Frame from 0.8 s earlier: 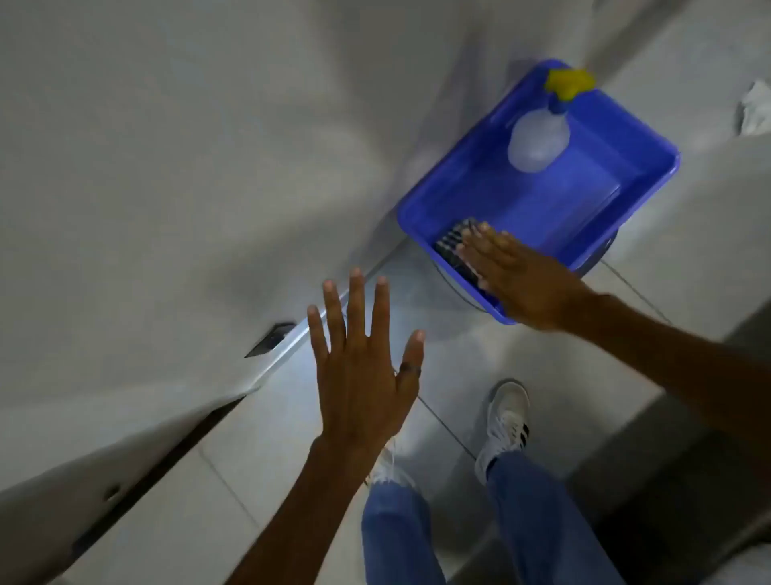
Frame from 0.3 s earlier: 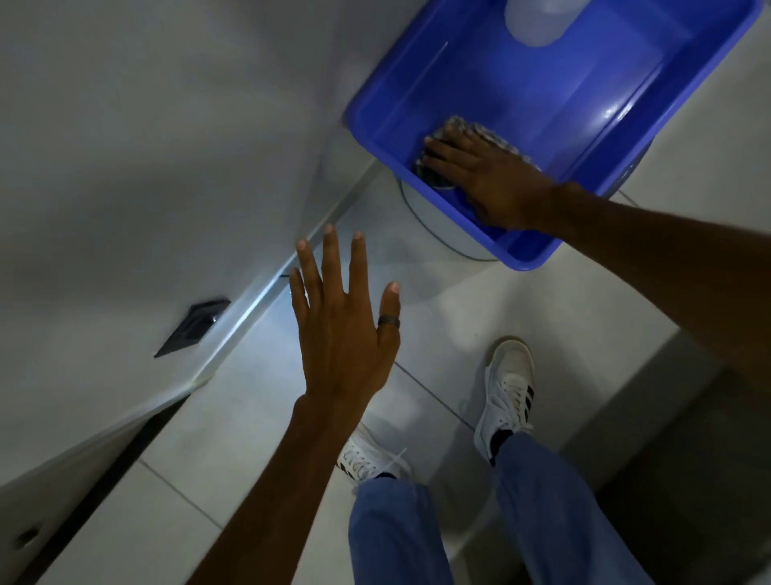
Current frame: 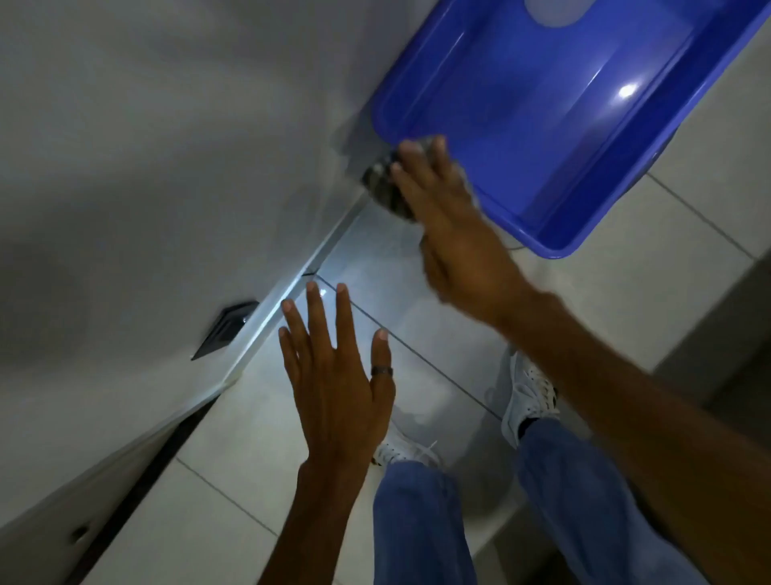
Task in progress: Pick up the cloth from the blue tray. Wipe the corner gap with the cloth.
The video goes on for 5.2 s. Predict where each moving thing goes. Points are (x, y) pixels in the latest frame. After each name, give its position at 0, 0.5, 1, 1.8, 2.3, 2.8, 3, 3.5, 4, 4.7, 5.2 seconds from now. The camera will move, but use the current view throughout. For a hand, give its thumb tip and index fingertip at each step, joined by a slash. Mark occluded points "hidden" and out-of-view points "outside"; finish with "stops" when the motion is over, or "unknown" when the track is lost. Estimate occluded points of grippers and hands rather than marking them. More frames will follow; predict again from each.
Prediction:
dark checkered cloth: (404, 181) (378, 244) (356, 205) (344, 223) (348, 219) (305, 278) (246, 370) (333, 237) (293, 303) (295, 303) (370, 191)
left hand: (382, 330)/(333, 287) (344, 246)/(334, 200) (316, 248)/(326, 203) (320, 250)/(322, 204) (299, 259)/(311, 216) (275, 276)/(291, 238) (275, 275)/(291, 237) (281, 278)/(295, 240) (281, 280)/(296, 242) stops
right hand: (437, 230)/(407, 163) (385, 234)/(398, 211) (345, 211)/(369, 193) (330, 229)/(359, 211) (339, 222)/(365, 200) (286, 287)/(322, 265) (224, 383)/(269, 342) (314, 246)/(347, 230) (286, 303)/(311, 280) (285, 302)/(313, 273) (364, 186)/(384, 171)

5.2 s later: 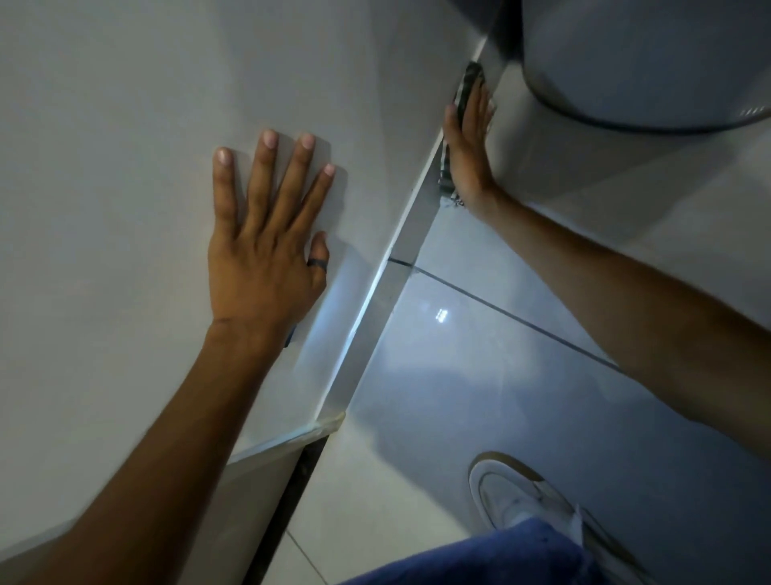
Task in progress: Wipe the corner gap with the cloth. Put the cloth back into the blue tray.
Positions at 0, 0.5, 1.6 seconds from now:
dark checkered cloth: (461, 127) (385, 289) outside
left hand: (325, 225)/(329, 146) (343, 214)/(348, 135) outside
right hand: (445, 106)/(477, 96) (371, 303)/(394, 254) outside

